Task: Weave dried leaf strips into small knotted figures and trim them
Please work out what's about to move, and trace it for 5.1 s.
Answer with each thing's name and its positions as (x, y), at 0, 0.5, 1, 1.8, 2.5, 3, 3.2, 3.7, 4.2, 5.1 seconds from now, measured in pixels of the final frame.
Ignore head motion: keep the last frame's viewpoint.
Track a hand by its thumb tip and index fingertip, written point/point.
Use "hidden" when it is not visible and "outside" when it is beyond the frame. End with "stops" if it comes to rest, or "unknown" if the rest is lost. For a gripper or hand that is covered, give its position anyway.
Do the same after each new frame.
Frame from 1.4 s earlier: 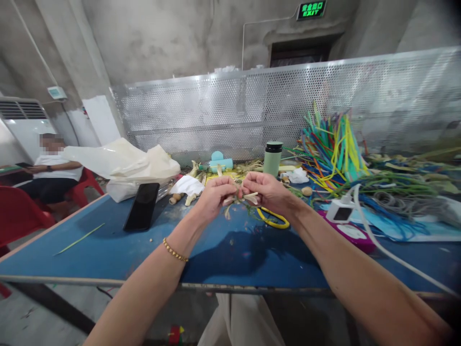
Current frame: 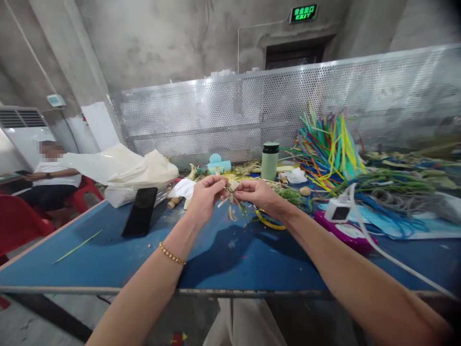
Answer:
knotted dried leaf figure: (230, 193) (232, 192) (233, 194) (214, 186) (204, 169) (196, 168) (196, 165) (195, 175) (201, 177) (209, 183)
red and yellow handled scissors: (267, 217) (267, 217) (267, 217) (267, 217) (269, 214) (260, 202) (260, 210) (255, 181) (247, 198) (244, 198)
left hand: (229, 183)/(226, 181) (231, 194)/(230, 196) (233, 198)/(229, 201) (216, 182)/(215, 183) (207, 170)/(201, 172) (203, 170)/(196, 172) (202, 168)/(194, 171) (209, 179)/(206, 180) (209, 183)/(206, 180) (211, 185)/(209, 178)
right hand: (234, 196)/(236, 199) (240, 191)/(237, 193) (235, 191)/(238, 195) (239, 190)/(245, 202) (273, 218)/(271, 210) (263, 207)/(256, 195) (255, 218)/(247, 206) (260, 178)/(240, 180) (235, 202)/(244, 205) (234, 205)/(234, 198)

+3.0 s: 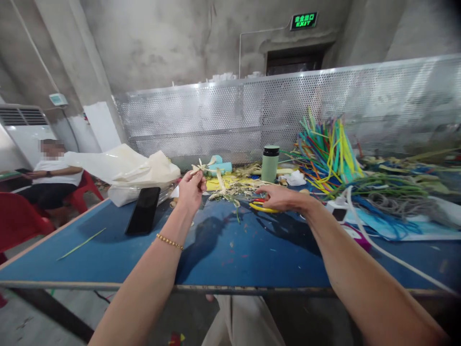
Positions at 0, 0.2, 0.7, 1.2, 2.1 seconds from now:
knotted dried leaf figure: (200, 169) (199, 167) (199, 176) (204, 178) (212, 184)
red and yellow handled scissors: (261, 204) (261, 211) (258, 183) (249, 199) (246, 199)
left hand: (206, 172)/(200, 173) (205, 170)/(198, 172) (211, 181)/(208, 181) (212, 184)/(209, 181) (214, 186)/(212, 180)
right hand: (263, 208)/(256, 197) (256, 218)/(248, 207) (262, 180)/(242, 181) (237, 203)/(245, 206) (236, 205)/(236, 199)

